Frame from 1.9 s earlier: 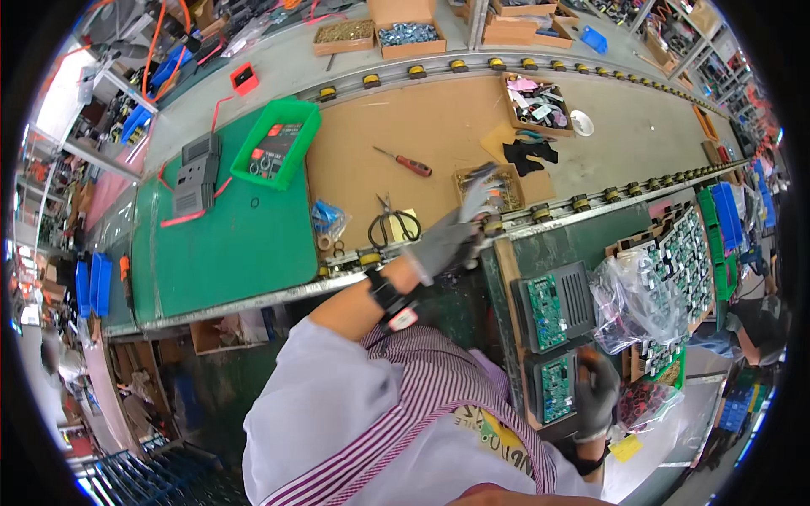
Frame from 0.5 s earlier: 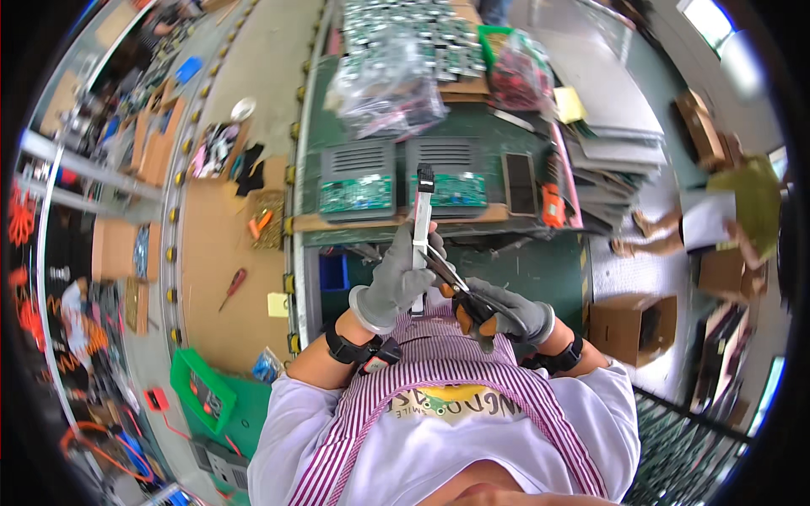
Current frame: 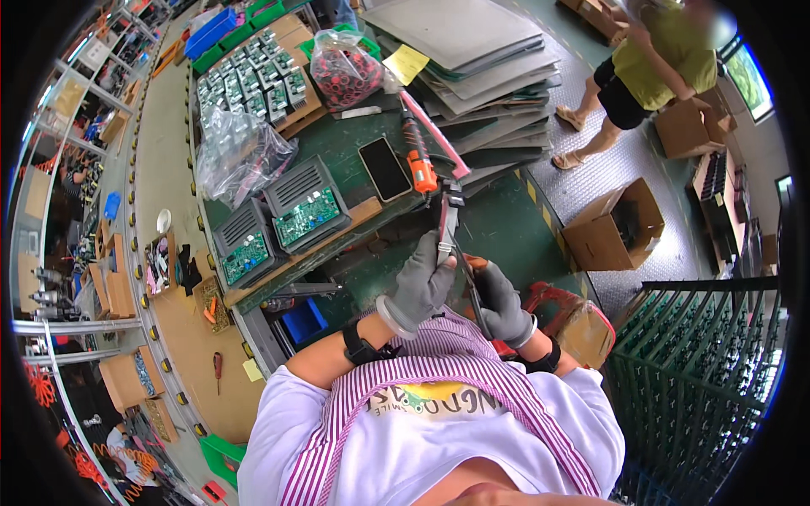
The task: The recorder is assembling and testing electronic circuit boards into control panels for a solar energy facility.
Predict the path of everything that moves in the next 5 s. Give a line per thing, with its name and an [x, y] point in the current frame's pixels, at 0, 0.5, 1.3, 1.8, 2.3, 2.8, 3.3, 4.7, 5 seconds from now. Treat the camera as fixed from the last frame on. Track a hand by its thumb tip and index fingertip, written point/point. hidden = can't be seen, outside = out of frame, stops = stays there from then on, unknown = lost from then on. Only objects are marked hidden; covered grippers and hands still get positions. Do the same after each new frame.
black-handled scissors: [471, 285] [540, 280] [373, 120] [336, 133] [366, 127] stops
bundle of grey ribbon cables: [448, 225] [430, 218] [328, 130] [322, 144] [308, 140] stops
left hand: [452, 267]/[448, 239] [420, 254]/[414, 247] [312, 146]/[314, 140] [312, 142]/[313, 135] [228, 213]/[224, 205] [255, 285]/[236, 272] stops
right hand: [471, 304]/[470, 261] [533, 264]/[533, 250] [369, 135]/[401, 123] [344, 149]/[346, 140] [342, 141]/[343, 133] [331, 92]/[331, 89] [244, 242]/[233, 244] [245, 254]/[245, 252] [262, 192]/[260, 187]

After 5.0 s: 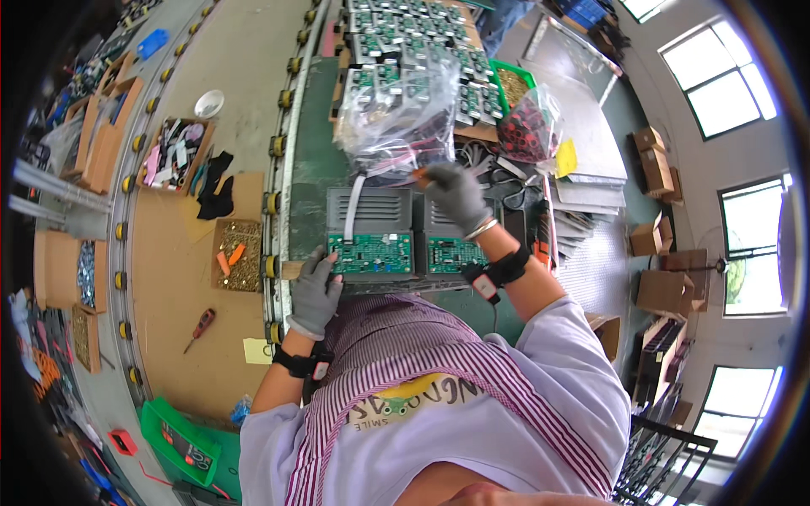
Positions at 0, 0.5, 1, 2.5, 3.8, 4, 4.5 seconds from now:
grey ribbon cable: hidden [457, 194] [473, 202] [444, 204] [441, 196] [440, 196] [443, 207]
grey control panel with circuit board: [453, 240] [453, 240] [457, 237] [457, 233] [459, 232] [457, 230] [432, 230]
left hand: [338, 277]/[332, 254] [427, 288]/[427, 263] [435, 279]/[429, 244] [439, 274]/[427, 241] [425, 272]/[421, 239] [426, 269]/[424, 237] [401, 264]/[412, 227]
right hand: [424, 192]/[421, 182] [486, 189]/[487, 182] [475, 234]/[468, 222] [454, 246]/[454, 242] [440, 236]/[438, 233] [440, 236]/[440, 235] [436, 140]/[424, 118]

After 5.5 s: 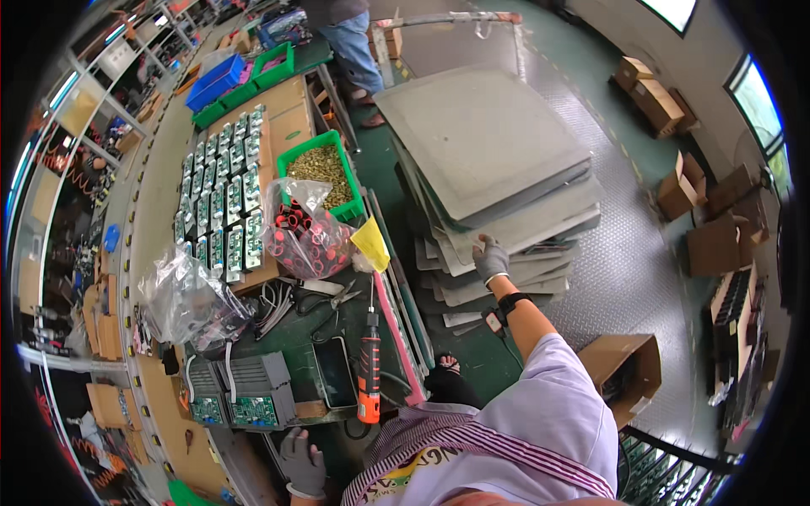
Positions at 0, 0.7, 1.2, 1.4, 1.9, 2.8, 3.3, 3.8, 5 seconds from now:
grey control panel with circuit board: [206, 392] [206, 392] [206, 392] [206, 392] [206, 392] hidden hidden hidden [180, 400]
grey control panel with circuit board: [259, 391] [259, 391] [259, 391] [259, 391] [259, 391] hidden hidden hidden [224, 397]
large grey tray board: [481, 137] [497, 134] [501, 141] [498, 146] [438, 243] [144, 346] [165, 413] [178, 416] [177, 401]
left hand: [314, 448]/[304, 434] [375, 448]/[372, 440] [396, 416]/[393, 404] [443, 291]/[455, 297] [375, 341]/[377, 339] [190, 465]/[190, 458] [206, 492]/[213, 491] [218, 478]/[211, 480] [205, 431]/[183, 397]
right hand: [475, 249]/[483, 240] [518, 229]/[521, 209] [539, 208]/[533, 211] [543, 231]/[532, 229] [593, 272]/[587, 274] [239, 181]/[249, 191] [137, 314]/[148, 301] [153, 341]/[159, 330] [237, 432]/[223, 385]

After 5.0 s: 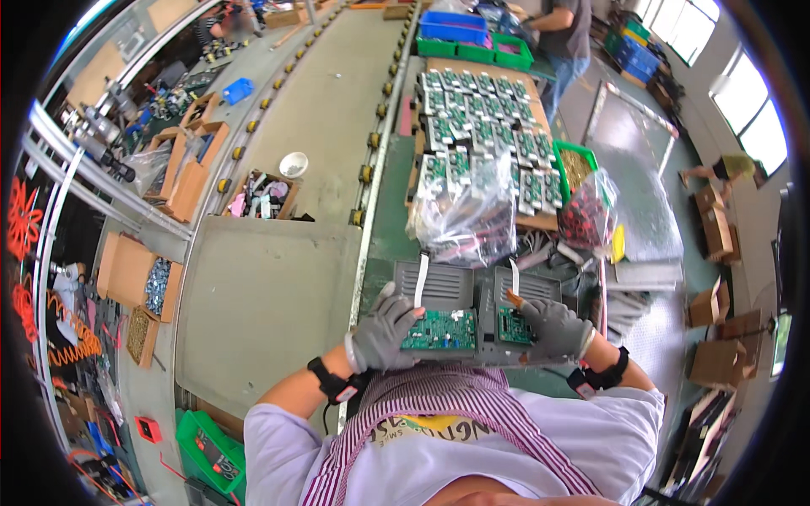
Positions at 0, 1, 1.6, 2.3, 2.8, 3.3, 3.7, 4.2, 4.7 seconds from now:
grey control panel with circuit board: [434, 312] [263, 379] [257, 380] [246, 373] stops
grey control panel with circuit board: [528, 316] [310, 342] [311, 339] [301, 340] [296, 346] [295, 347] stops
left hand: [412, 361]/[420, 310] [246, 375]/[246, 377] [259, 370]/[254, 370] [299, 329]/[297, 327] [287, 326]/[279, 326] [287, 322]/[278, 325] [299, 307]/[292, 310] [420, 272]/[461, 273] [287, 371]/[301, 356]
right hand: [522, 358]/[517, 304] [293, 320]/[295, 312] [319, 312]/[323, 309] [386, 276]/[387, 265] [605, 194]/[600, 190] [575, 206]/[576, 196] [587, 198]/[585, 190] [508, 257]/[495, 238] [290, 365]/[280, 353]

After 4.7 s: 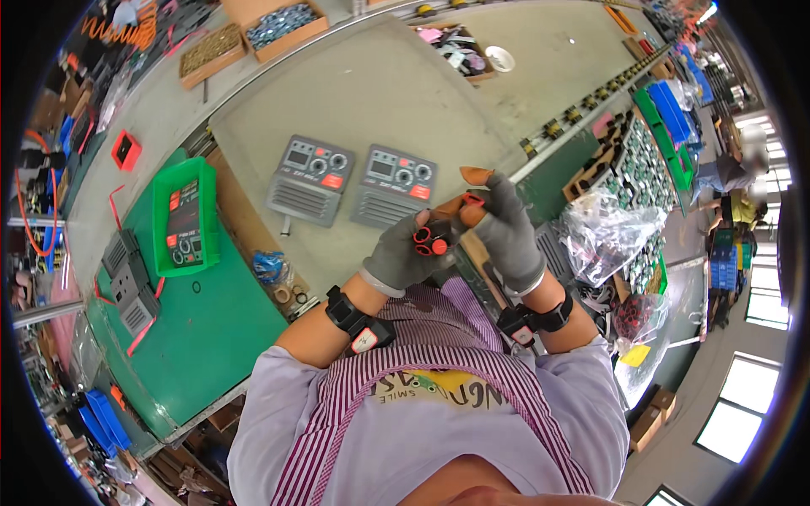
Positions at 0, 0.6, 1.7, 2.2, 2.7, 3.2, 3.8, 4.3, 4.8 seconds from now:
grey control panel with circuit board: [310, 180] [310, 180] [299, 182] [301, 181] [285, 186] [285, 186] [285, 186] [294, 177] [300, 178]
red and black knob: [472, 202] [351, 208] [331, 172] [324, 168] [317, 164] stops
red and black knob: [423, 235] hidden [307, 211] [312, 209] [314, 197] [327, 197] [325, 207] [348, 158] [346, 163]
red and black knob: [438, 247] [330, 239] [313, 235] [325, 234] [318, 223] [326, 225] [333, 233] [323, 229] [324, 219]
left hand: [422, 212]/[445, 211] [334, 206]/[346, 208] [310, 210]/[318, 213] [322, 212]/[327, 214] [311, 204]/[318, 200] [317, 203]/[329, 208] [324, 216]/[331, 216] [315, 229]/[322, 222] [316, 220]/[323, 214]
right hand: [471, 216]/[461, 194] [354, 206]/[352, 195] [335, 178]/[338, 163] [335, 173]/[336, 171] [325, 203]/[316, 194] [336, 206]/[328, 193] [332, 218]/[326, 204] [355, 164]/[351, 155] [355, 168]/[355, 157]

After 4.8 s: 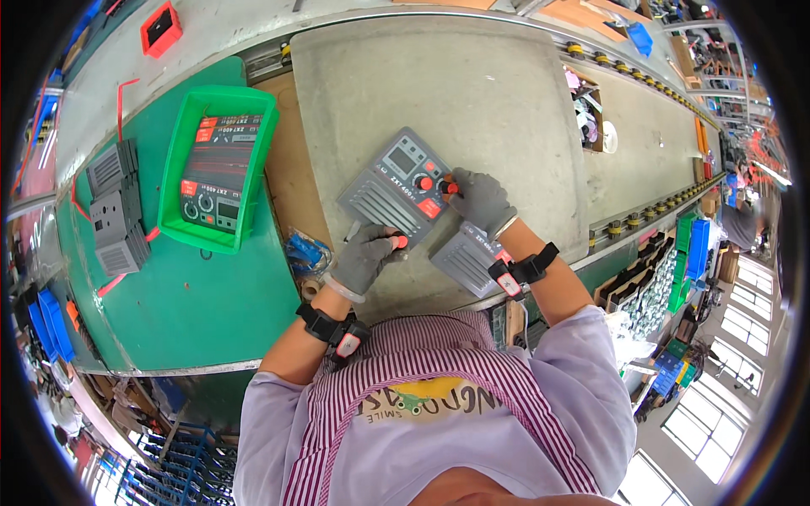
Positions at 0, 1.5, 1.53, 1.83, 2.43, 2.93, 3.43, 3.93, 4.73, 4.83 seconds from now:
grey control panel with circuit board: [471, 257] [483, 243] [483, 243] [481, 243] [480, 242] [479, 243] [491, 240] [476, 242] stops
red and black knob: [400, 242] [501, 250] [506, 245] [496, 237] stops
red and black knob: hidden hidden hidden hidden hidden [437, 270] [472, 281] [517, 241] [506, 236] [507, 236]
left hand: [393, 241]/[399, 233] [452, 280]/[456, 279] [451, 278]/[455, 276] [441, 271]/[444, 268] [443, 267]/[441, 272] [441, 264]/[446, 265] [465, 279]/[463, 284] [438, 253]/[432, 240] [439, 257]/[436, 228] [441, 257]/[437, 228]
right hand: [453, 196]/[455, 181] [495, 264]/[497, 248] [501, 257]/[504, 241] [501, 247]/[501, 232] [495, 241]/[495, 232] [491, 244]/[496, 226] [467, 290]/[475, 272] [516, 248]/[518, 236] [509, 242]/[506, 232] [508, 241]/[504, 231]

